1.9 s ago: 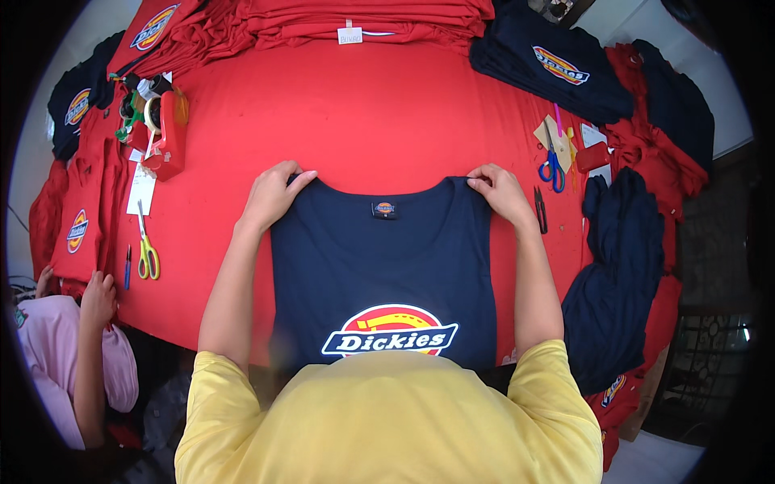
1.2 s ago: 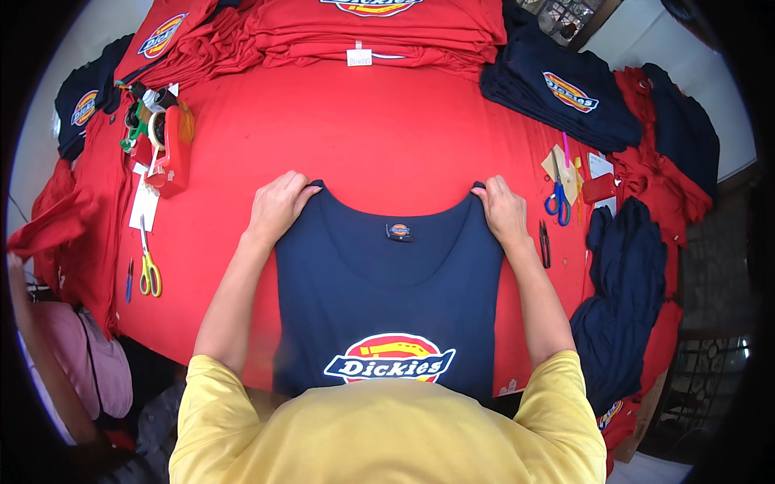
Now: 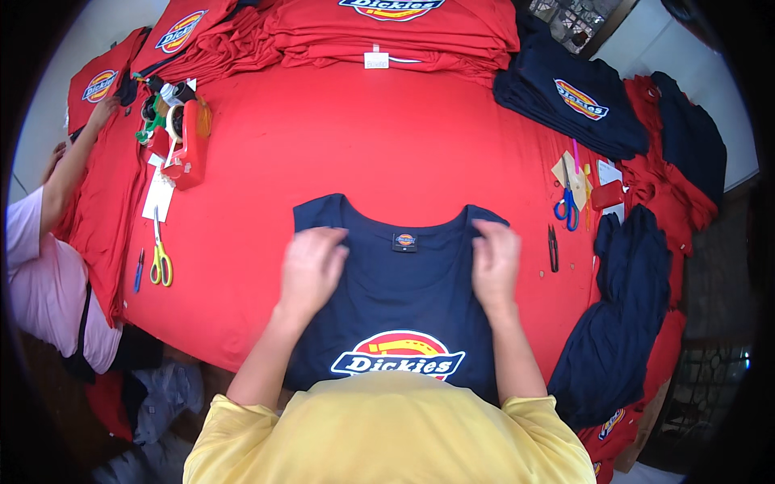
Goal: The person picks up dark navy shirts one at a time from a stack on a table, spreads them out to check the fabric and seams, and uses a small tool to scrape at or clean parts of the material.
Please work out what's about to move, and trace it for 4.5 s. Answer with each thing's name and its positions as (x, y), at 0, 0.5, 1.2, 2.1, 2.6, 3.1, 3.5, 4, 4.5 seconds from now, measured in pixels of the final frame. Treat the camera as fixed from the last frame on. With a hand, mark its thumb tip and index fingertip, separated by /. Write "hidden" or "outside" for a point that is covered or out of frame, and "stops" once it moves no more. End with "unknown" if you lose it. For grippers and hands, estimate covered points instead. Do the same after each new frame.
navy Dickies sleeveless shirt: (397, 300) (396, 305) (398, 326) (400, 330) (403, 323) (398, 331) (404, 333) (412, 337) (393, 343)
left hand: (344, 252)/(339, 236) (310, 235)/(321, 236) (363, 269)/(382, 265) (403, 388)/(421, 315) (338, 361)/(334, 338) (325, 377)/(318, 361) (339, 370)/(329, 354) (383, 392)/(386, 354) (356, 337)/(339, 331)
right hand: (477, 244)/(476, 228) (522, 233)/(496, 243) (463, 281)/(441, 268) (418, 355)/(381, 335) (460, 307)/(447, 300) (388, 340)/(388, 337) (469, 358)/(484, 351) (432, 377)/(442, 366) (436, 355)/(423, 348)

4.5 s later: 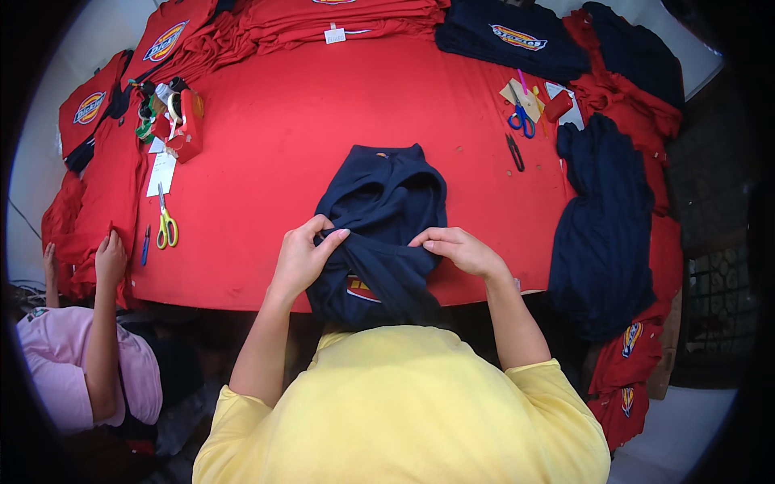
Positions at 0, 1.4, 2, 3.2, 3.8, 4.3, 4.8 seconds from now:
navy Dickies sleeveless shirt: (380, 240) (363, 140) (371, 137) (374, 143) (375, 158) stops
left hand: (345, 234)/(330, 236) (283, 258)/(266, 230) (258, 238)/(254, 234) (291, 237)/(289, 205) (287, 261)/(301, 249) (335, 201)/(326, 170) (362, 205)/(346, 163)
right hand: (422, 246)/(410, 247) (487, 229)/(487, 209) (514, 192)/(517, 196) (469, 211)/(446, 195) (506, 227)/(492, 219) (405, 172)/(420, 142) (414, 169)/(422, 140)

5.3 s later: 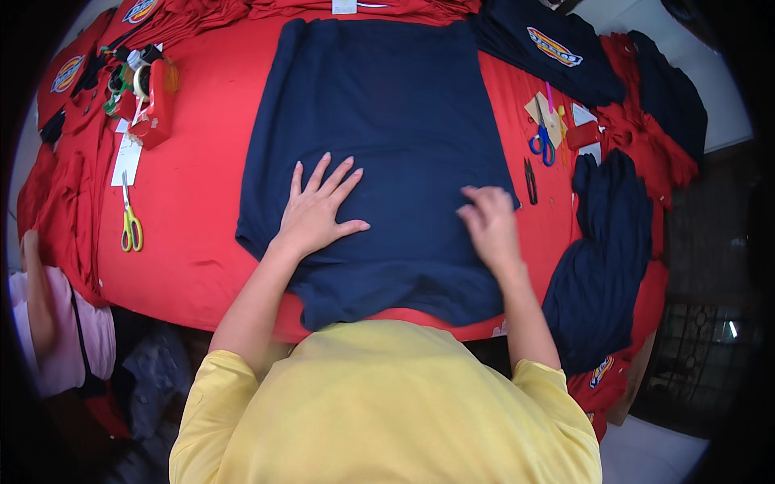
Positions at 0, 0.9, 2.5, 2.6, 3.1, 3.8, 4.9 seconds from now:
navy Dickies sleeveless shirt: (381, 175) (380, 156) (378, 163) (380, 165) (379, 168) hidden (372, 171)
small yellow brush: (564, 126) (559, 128) (396, 174) (381, 198) (424, 165) (439, 170) (440, 130)
right hand: (467, 211)/(471, 192) (562, 143)/(567, 143) (404, 188)/(418, 190) (404, 183)/(419, 186) (446, 170)/(454, 175) (449, 175)/(459, 184) (460, 149)/(461, 163)

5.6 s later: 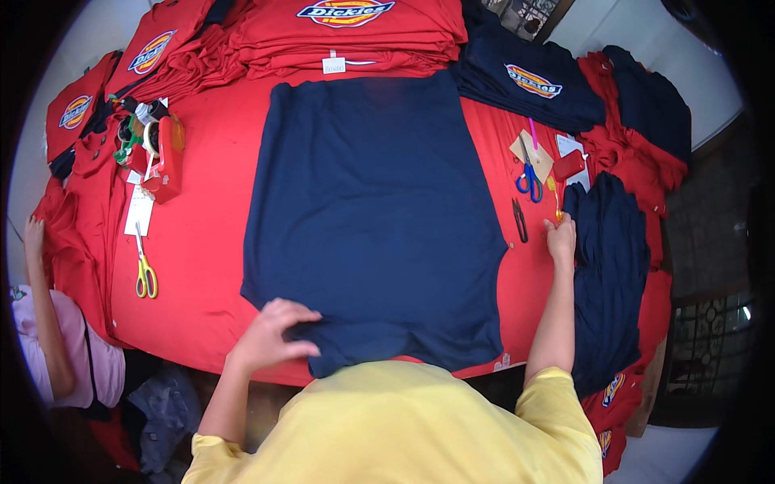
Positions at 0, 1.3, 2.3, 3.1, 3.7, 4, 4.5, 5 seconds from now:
navy Dickies sleeveless shirt: (373, 224) (368, 197) (361, 282) stops
left hand: (317, 352)/(315, 313) (273, 311)/(255, 298) (283, 252)/(234, 224) (256, 248)/(239, 227) (311, 259)/(304, 238) stops
right hand: (544, 221)/(556, 213) (492, 268)/(486, 253) unknown

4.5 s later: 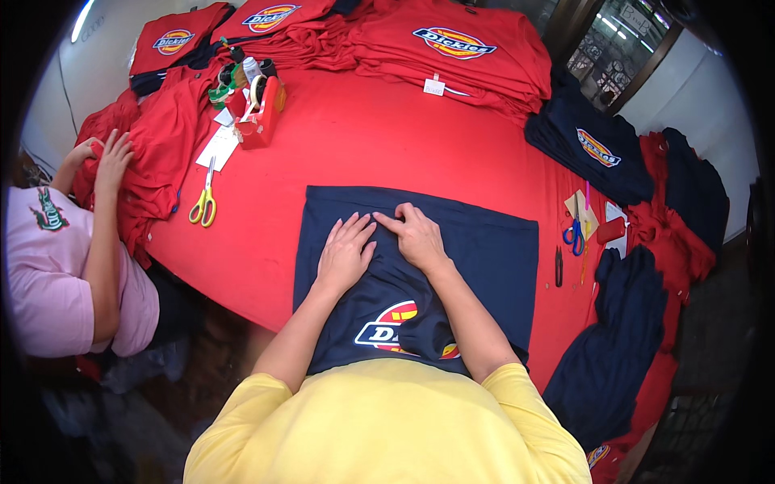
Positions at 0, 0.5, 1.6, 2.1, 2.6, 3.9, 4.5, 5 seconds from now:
left hand: (373, 244)/(373, 224) (374, 244)/(374, 222) (368, 237)/(368, 222) (354, 208)/(367, 212) (352, 223)/(362, 219) (319, 196)/(316, 181) (315, 182)/(302, 176) (302, 196)/(294, 196)
right hand: (401, 225)/(384, 212) (399, 222)/(384, 203) (402, 208)/(405, 200) (389, 252)/(387, 249) (389, 252)/(389, 248) (519, 230)/(523, 228) (532, 223)/(540, 223) (646, 262)/(643, 258)

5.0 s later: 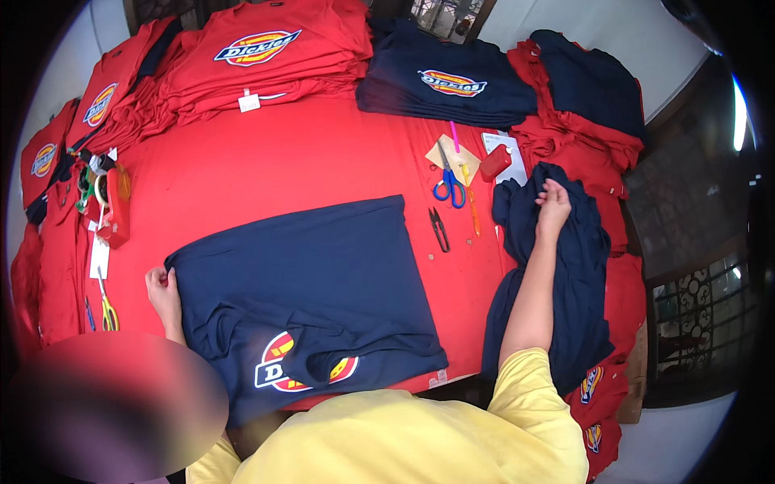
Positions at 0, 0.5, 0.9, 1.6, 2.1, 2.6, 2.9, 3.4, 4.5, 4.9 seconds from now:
navy Dickies sleeveless shirt: (312, 300) (291, 304) (280, 274) (267, 287) (266, 313) (270, 313) (279, 310) (280, 281) (287, 315) (301, 308)
small piece of white tape: hidden hidden hidden (106, 229) (187, 231) (200, 253) (208, 264) stops
left hand: (171, 269)/(166, 273) (174, 271)/(168, 274) (185, 267)/(178, 262) (195, 272)/(190, 258) (200, 274)/(185, 258) (201, 274)/(184, 259) (200, 272)/(183, 258) (203, 273)/(187, 257) (192, 271)/(185, 260) (183, 273)/(176, 263)
right hand: (549, 182)/(545, 179) (262, 199)/(259, 197) (119, 218)/(124, 217) (118, 224)/(123, 229) (216, 228)/(225, 218) (225, 262)/(228, 242) (233, 255)/(239, 226) (114, 215)/(126, 209) (335, 231)/(351, 229) (349, 231)/(368, 211)

